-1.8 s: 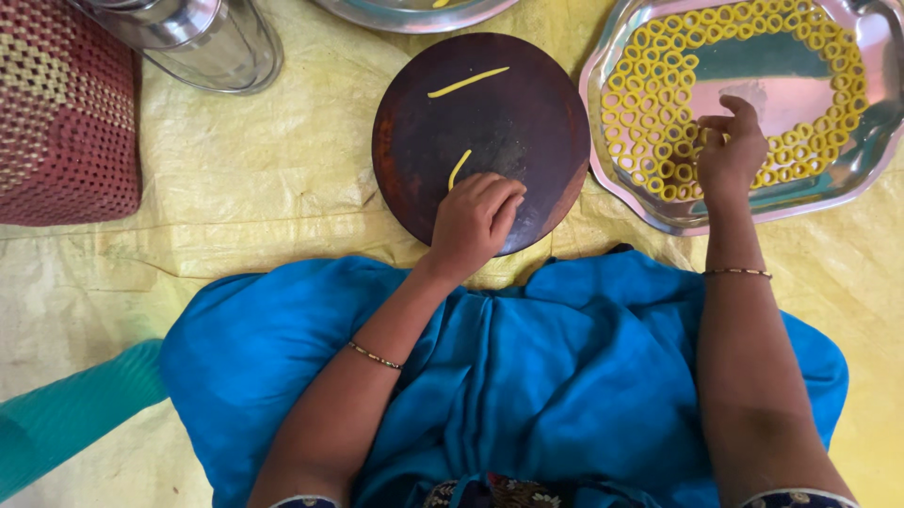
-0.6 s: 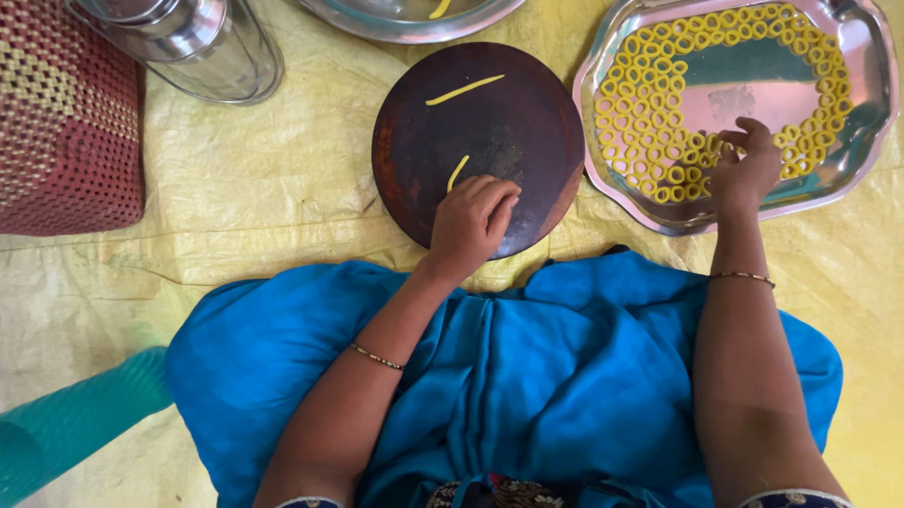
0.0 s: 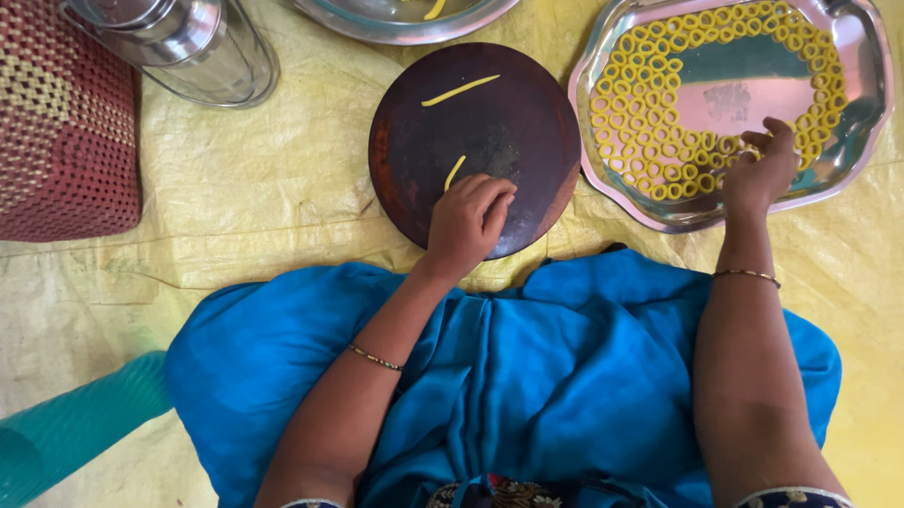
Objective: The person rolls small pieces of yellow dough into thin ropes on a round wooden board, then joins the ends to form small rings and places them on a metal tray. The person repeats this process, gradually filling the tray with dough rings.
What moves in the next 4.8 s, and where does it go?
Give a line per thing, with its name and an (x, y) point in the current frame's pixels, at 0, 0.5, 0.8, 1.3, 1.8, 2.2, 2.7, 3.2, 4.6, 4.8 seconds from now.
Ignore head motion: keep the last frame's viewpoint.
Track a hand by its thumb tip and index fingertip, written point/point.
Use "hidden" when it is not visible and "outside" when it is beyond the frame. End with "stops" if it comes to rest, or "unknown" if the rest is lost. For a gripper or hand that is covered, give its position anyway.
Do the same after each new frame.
right hand: (754, 162)/(767, 125) (745, 163)/(757, 127) (734, 162)/(748, 129) (754, 166)/(761, 129) (757, 163)/(773, 128) (764, 168)/(781, 126) (755, 165)/(767, 128) (751, 166)/(763, 129) (759, 163)/(771, 127) (761, 164)/(774, 130)

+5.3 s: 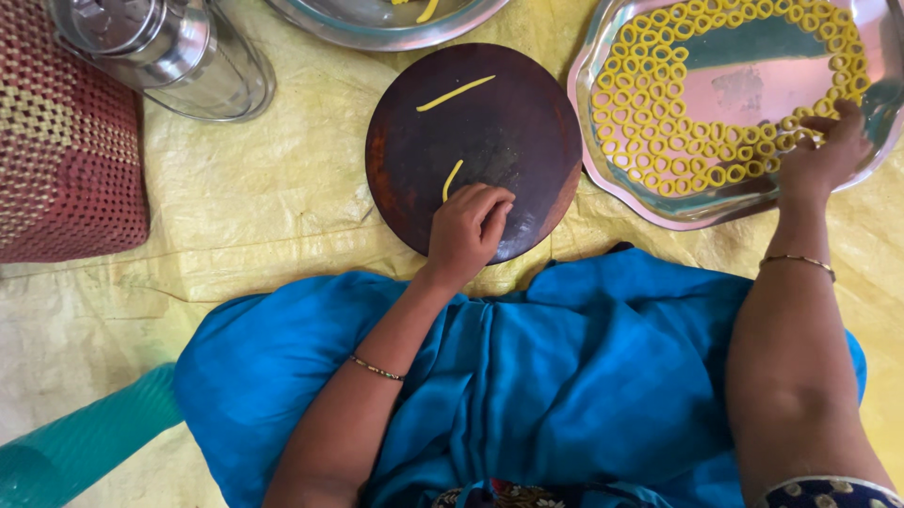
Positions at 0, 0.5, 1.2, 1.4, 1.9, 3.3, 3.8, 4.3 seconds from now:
right hand: (815, 154)/(836, 110) (805, 147)/(816, 110) (806, 143)/(805, 113) (810, 146)/(807, 118) (805, 158)/(802, 130) (829, 143)/(838, 120) (813, 146)/(820, 122) (812, 142)/(810, 126)

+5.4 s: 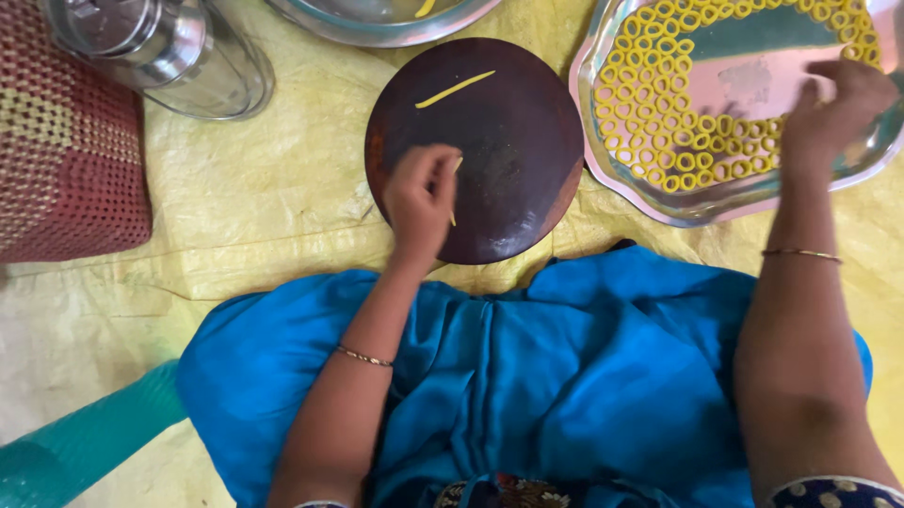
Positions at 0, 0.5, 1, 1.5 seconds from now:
left hand: (449, 159)/(452, 157) (393, 146)/(396, 145) (415, 161)/(411, 156) (448, 201)/(441, 199)
right hand: (813, 96)/(812, 80) (462, 184)/(446, 161) (505, 192)/(503, 181) (523, 228)/(519, 212)

